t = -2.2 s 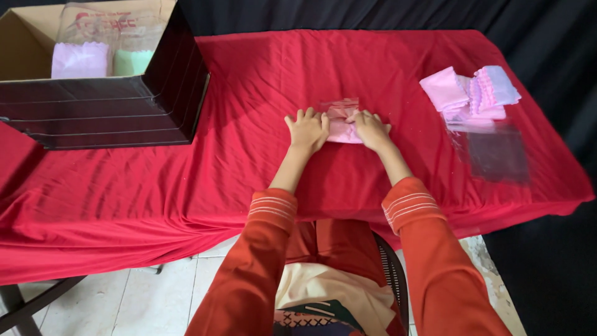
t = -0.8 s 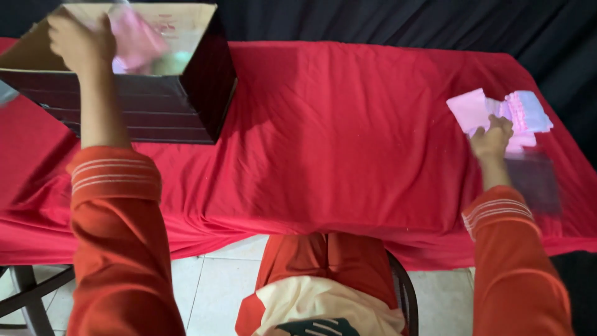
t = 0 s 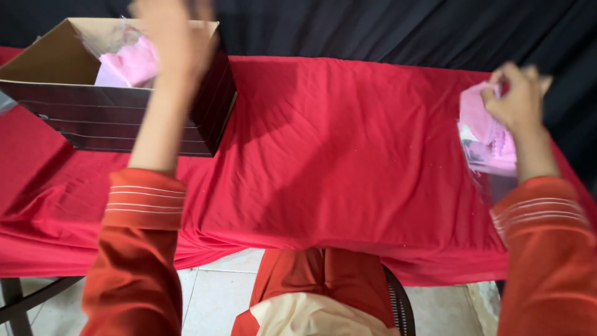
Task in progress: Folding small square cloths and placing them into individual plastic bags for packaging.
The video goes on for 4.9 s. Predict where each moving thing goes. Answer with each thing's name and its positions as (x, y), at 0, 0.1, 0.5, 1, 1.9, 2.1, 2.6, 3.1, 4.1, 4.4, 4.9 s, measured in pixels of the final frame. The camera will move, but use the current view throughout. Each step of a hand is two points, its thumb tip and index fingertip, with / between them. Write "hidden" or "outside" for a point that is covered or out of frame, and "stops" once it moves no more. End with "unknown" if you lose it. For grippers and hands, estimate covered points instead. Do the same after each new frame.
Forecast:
pink and lavender scalloped cloth: (478, 112) (467, 113) (424, 160) (448, 127) (380, 122) (361, 159) (358, 172) stops
right hand: (490, 95)/(493, 89) (488, 81)/(489, 75) (474, 78)/(463, 71) (478, 78)/(471, 72) (440, 131)/(435, 128) (414, 178)/(408, 178) (377, 161)/(372, 156) (401, 152)/(407, 138) (407, 175)/(415, 161) (346, 176)/(348, 175) (301, 189)/(300, 183)

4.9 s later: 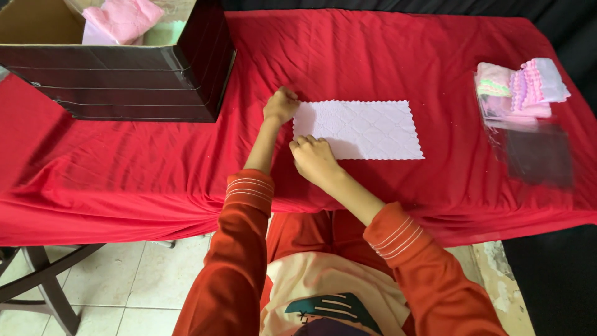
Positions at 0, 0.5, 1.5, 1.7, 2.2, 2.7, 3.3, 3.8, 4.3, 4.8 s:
pink and lavender scalloped cloth: (356, 130) (366, 125) (372, 126) (374, 123) (375, 126) (375, 126) (371, 127) (370, 131) (350, 119) (350, 120)
left hand: (297, 104)/(294, 99) (325, 76)/(326, 71) (340, 101)/(340, 89) (342, 93)/(345, 85) (346, 106)/(343, 92) (350, 116)/(340, 92) (357, 123)/(339, 104) (344, 84)/(339, 90) (333, 99)/(331, 93) (325, 103)/(322, 91)
right hand: (299, 155)/(297, 149) (355, 147)/(356, 146) (361, 155)/(365, 156) (351, 148)/(352, 133) (312, 161)/(326, 135) (363, 162)/(357, 154) (415, 151)/(425, 153) (407, 140)/(411, 138) (341, 147)/(343, 145) (335, 147)/(337, 146)

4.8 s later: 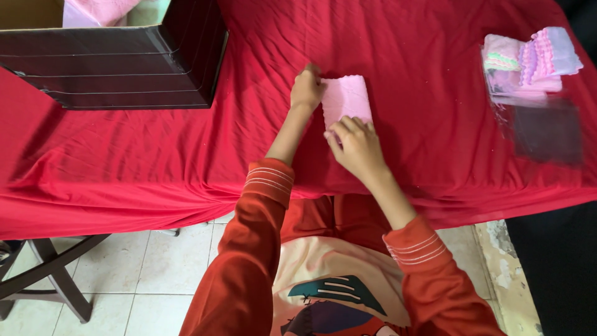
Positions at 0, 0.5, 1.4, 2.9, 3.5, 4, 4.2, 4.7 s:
pink and lavender scalloped cloth: (347, 105) (340, 111) (340, 111) (337, 102) (335, 111) (335, 124) stops
left hand: (322, 88)/(319, 75) (338, 105)/(332, 84) (335, 89)/(325, 73) (330, 140)/(330, 133) (320, 136)/(320, 130) (322, 148)/(319, 130) (319, 116)/(319, 114) (317, 117)/(313, 115)
right hand: (332, 134)/(334, 132) (343, 98)/(350, 80) (361, 125)/(371, 102) (359, 138)/(354, 131) (347, 146)/(342, 133) (354, 136)/(350, 131) (352, 115)/(349, 116) (348, 111)/(348, 116)

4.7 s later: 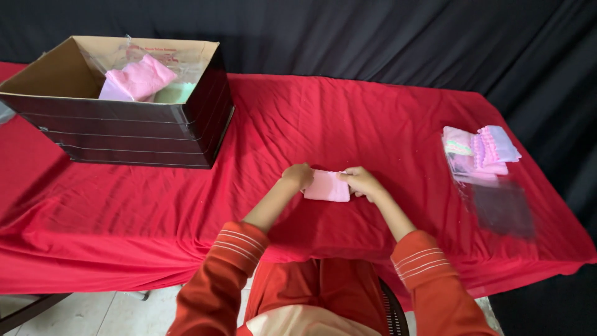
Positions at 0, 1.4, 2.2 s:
left hand: (311, 177)/(306, 175) (310, 168)/(305, 166) (334, 176)/(325, 160)
right hand: (340, 175)/(340, 178) (337, 171)/(343, 161) (325, 189)/(330, 166)

